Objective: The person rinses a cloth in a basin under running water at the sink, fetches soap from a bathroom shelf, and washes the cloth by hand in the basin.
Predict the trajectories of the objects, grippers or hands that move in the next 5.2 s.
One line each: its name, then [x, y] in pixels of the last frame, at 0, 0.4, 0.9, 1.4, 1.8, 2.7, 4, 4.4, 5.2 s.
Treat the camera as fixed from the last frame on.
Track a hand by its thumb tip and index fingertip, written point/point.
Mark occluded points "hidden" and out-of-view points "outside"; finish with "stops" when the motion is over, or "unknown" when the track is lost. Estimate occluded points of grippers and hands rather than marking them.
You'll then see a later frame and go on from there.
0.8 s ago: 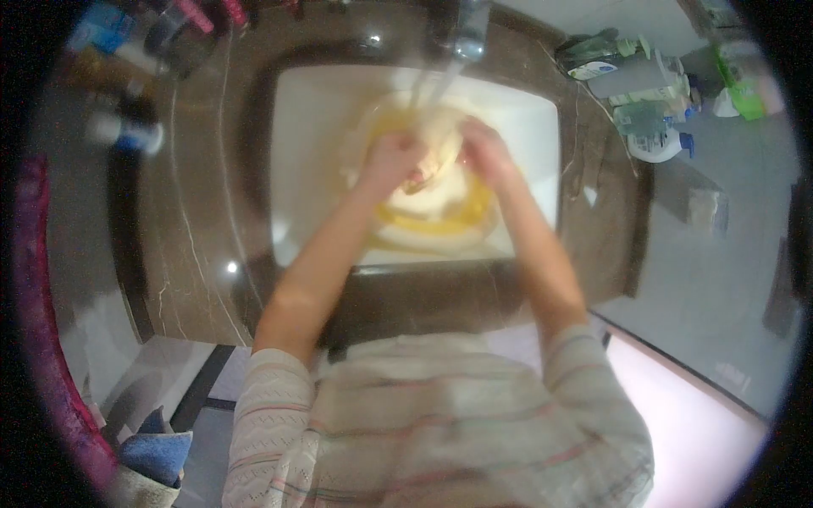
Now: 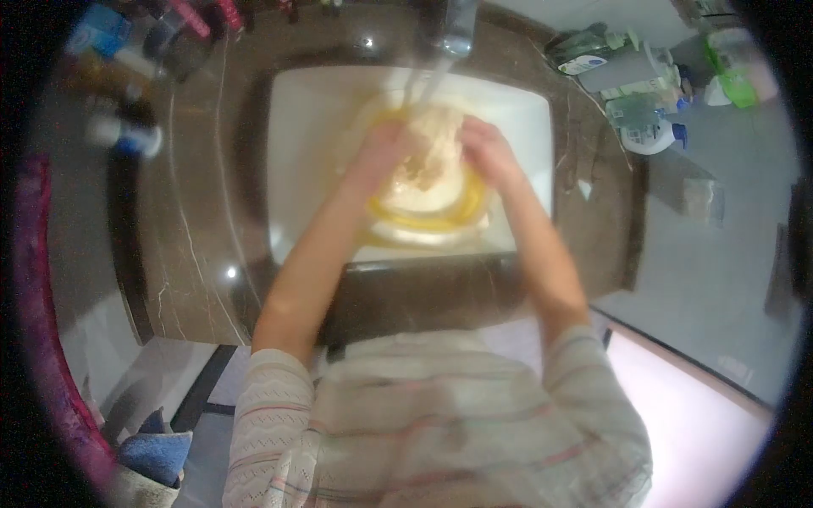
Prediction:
cream patterned cloth: [429, 159] [433, 160] [422, 169] [417, 179] [418, 194] [416, 181] [428, 183] [422, 183] [438, 176]
left hand: [425, 144]/[426, 132] [415, 146]/[414, 132] [398, 140]/[389, 120] [413, 152]/[397, 138] [397, 138]/[405, 139] [396, 140]/[398, 140] [405, 166]/[410, 158] [387, 200]/[389, 198] [404, 181]/[410, 172]
right hand: [455, 132]/[446, 124] [458, 126]/[454, 124] [442, 138]/[449, 131] [427, 161]/[430, 144] [395, 150]/[407, 146] [428, 144]/[436, 141] [445, 172]/[439, 165] [581, 183]/[586, 171] [582, 193]/[587, 187]

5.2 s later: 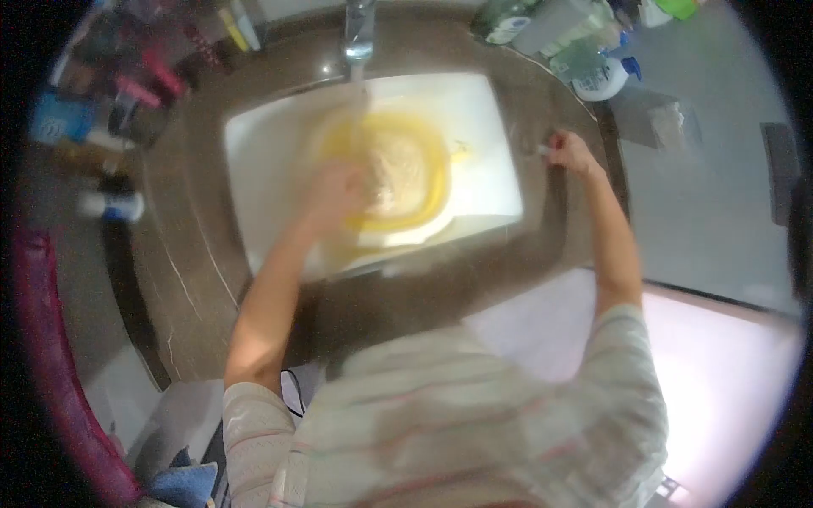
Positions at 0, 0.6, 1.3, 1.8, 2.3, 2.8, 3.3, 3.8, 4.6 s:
cream patterned cloth: [391, 175] [363, 176] [363, 176] [378, 161] [393, 180] [366, 170] [368, 167] [372, 169] [380, 167]
left hand: [361, 188]/[366, 179] [357, 38]/[375, 8] [352, 52]/[357, 24] [386, 194]/[385, 182] [401, 184]/[409, 176] [358, 147]/[377, 137] [336, 140]/[378, 125] [319, 141]/[372, 123] [328, 151]/[381, 129]
right hand: [550, 155]/[554, 148] [510, 171]/[506, 167] [459, 181]/[455, 180] [416, 174]/[414, 176] [408, 157]/[412, 171] [366, 222]/[369, 210] [380, 161]/[381, 153] [414, 151]/[415, 154] [393, 110]/[408, 116]

